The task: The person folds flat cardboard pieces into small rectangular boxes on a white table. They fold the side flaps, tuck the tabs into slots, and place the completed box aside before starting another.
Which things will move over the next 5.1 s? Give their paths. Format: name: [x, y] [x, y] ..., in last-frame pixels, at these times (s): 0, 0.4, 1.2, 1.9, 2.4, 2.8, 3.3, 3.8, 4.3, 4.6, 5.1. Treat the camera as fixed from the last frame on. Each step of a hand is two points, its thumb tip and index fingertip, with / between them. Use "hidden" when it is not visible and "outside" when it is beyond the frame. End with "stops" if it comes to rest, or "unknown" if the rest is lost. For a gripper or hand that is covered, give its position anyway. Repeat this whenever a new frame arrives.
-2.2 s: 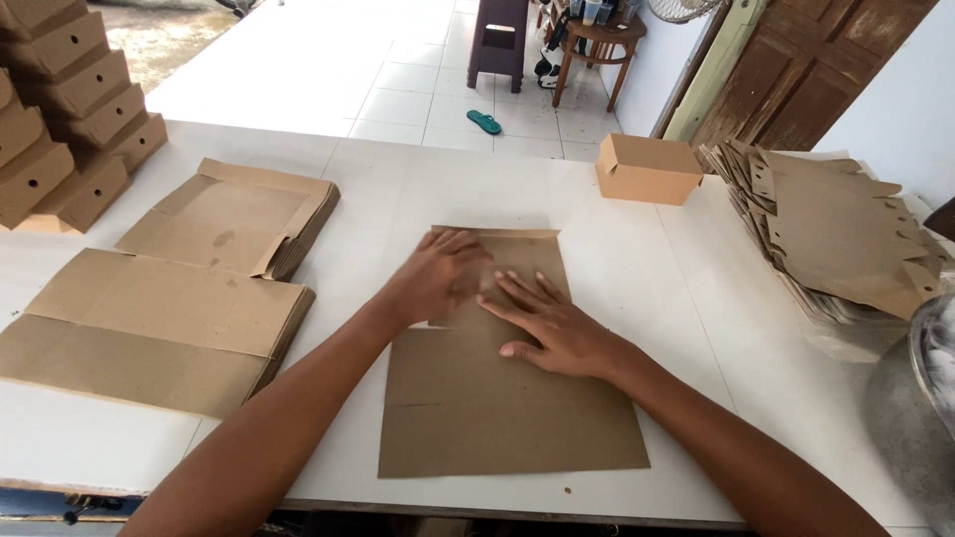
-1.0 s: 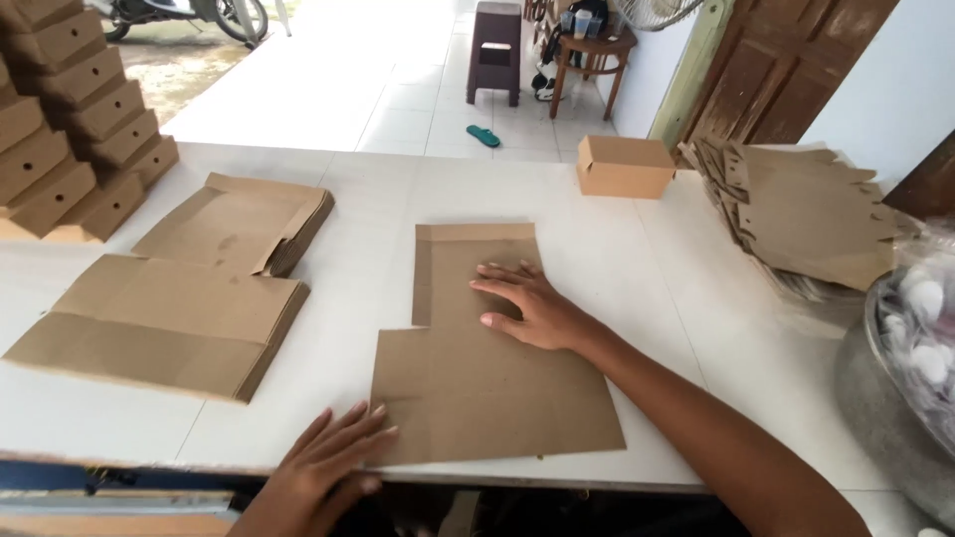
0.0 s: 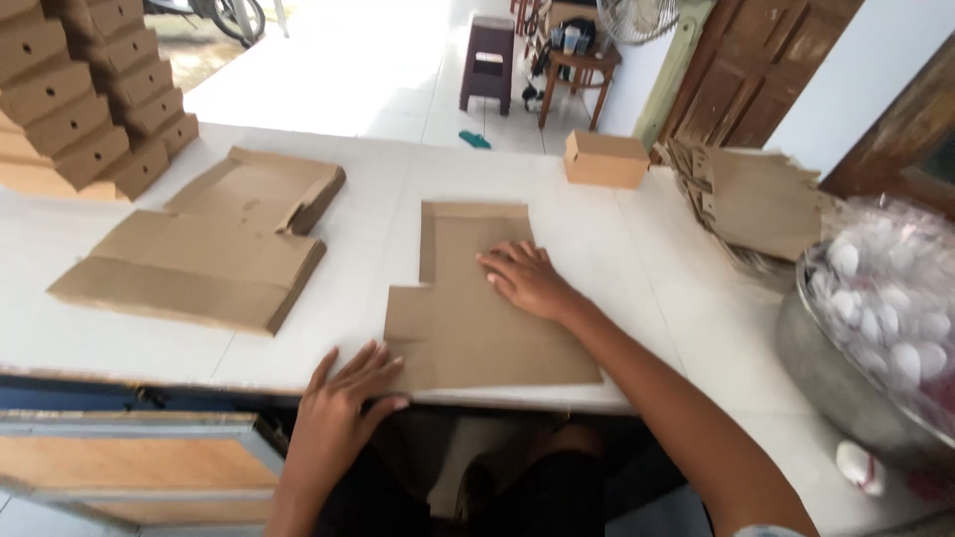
flat brown cardboard box blank: [482, 303] [486, 305] [490, 300] [489, 302] [490, 299] [494, 305] [484, 297] [497, 308] [503, 306] stops
left hand: [407, 403]/[403, 361] [405, 398]/[400, 366] [432, 374]/[415, 323] [482, 363]/[481, 335] [478, 371]/[475, 327] [469, 357]/[458, 317] [464, 352]/[440, 304] [429, 341]/[440, 309] [425, 338]/[433, 288] [440, 327]/[456, 276] [499, 306]/[505, 288]
right hand: [493, 278]/[479, 260] [510, 299]/[498, 274] [512, 308]/[504, 286] [510, 309]/[502, 285] [497, 299]/[491, 268] [444, 133]/[422, 45] [477, 363]/[468, 316] [476, 415]/[455, 385] [471, 400]/[461, 384] [468, 397]/[469, 389] [466, 400]/[466, 391]

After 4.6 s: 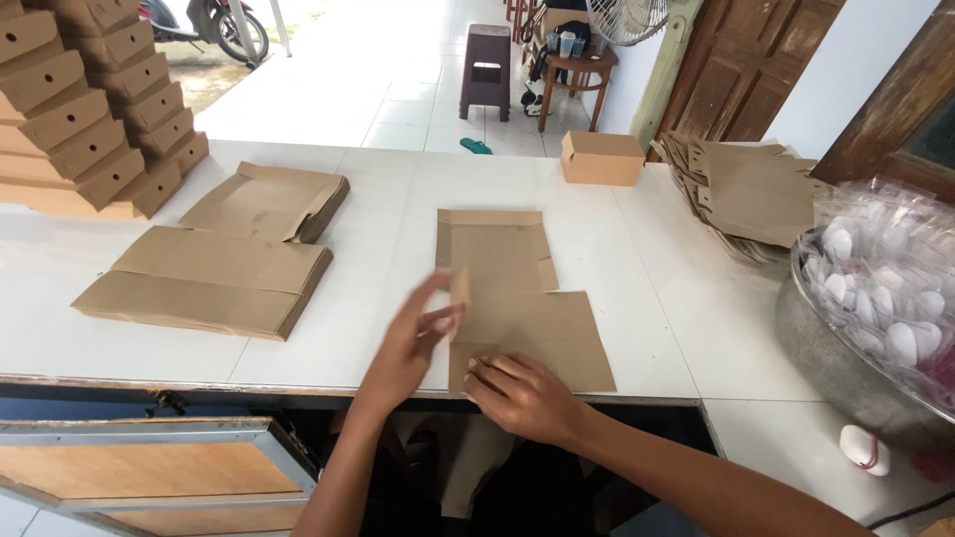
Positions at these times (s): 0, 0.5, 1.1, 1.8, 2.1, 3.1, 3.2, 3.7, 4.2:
left hand: [440, 322]/[453, 273] [497, 302]/[504, 285] [481, 276]/[469, 242] [514, 276]/[514, 258] [522, 272]/[520, 247] [460, 248]/[445, 232] [468, 248]/[456, 232] [502, 253]/[480, 236] [508, 236]/[488, 218]
right hand: [469, 389]/[469, 381] [468, 392]/[467, 383] [466, 389]/[462, 377] [466, 387]/[464, 378] [468, 388]/[466, 380] [461, 391]/[462, 330] stops

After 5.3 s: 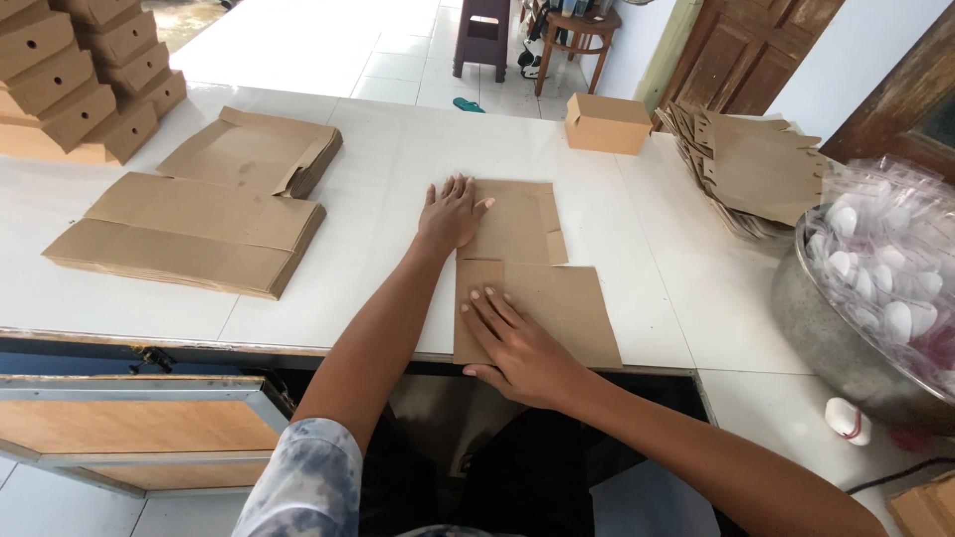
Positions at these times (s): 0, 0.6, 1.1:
flat brown cardboard box blank: [513, 273] [514, 272] [493, 267]
left hand: [489, 197]/[470, 183] [511, 207]/[498, 192] [482, 203]/[467, 180]
right hand: [461, 370]/[460, 311] [463, 374]/[461, 315] [508, 244]/[502, 216]

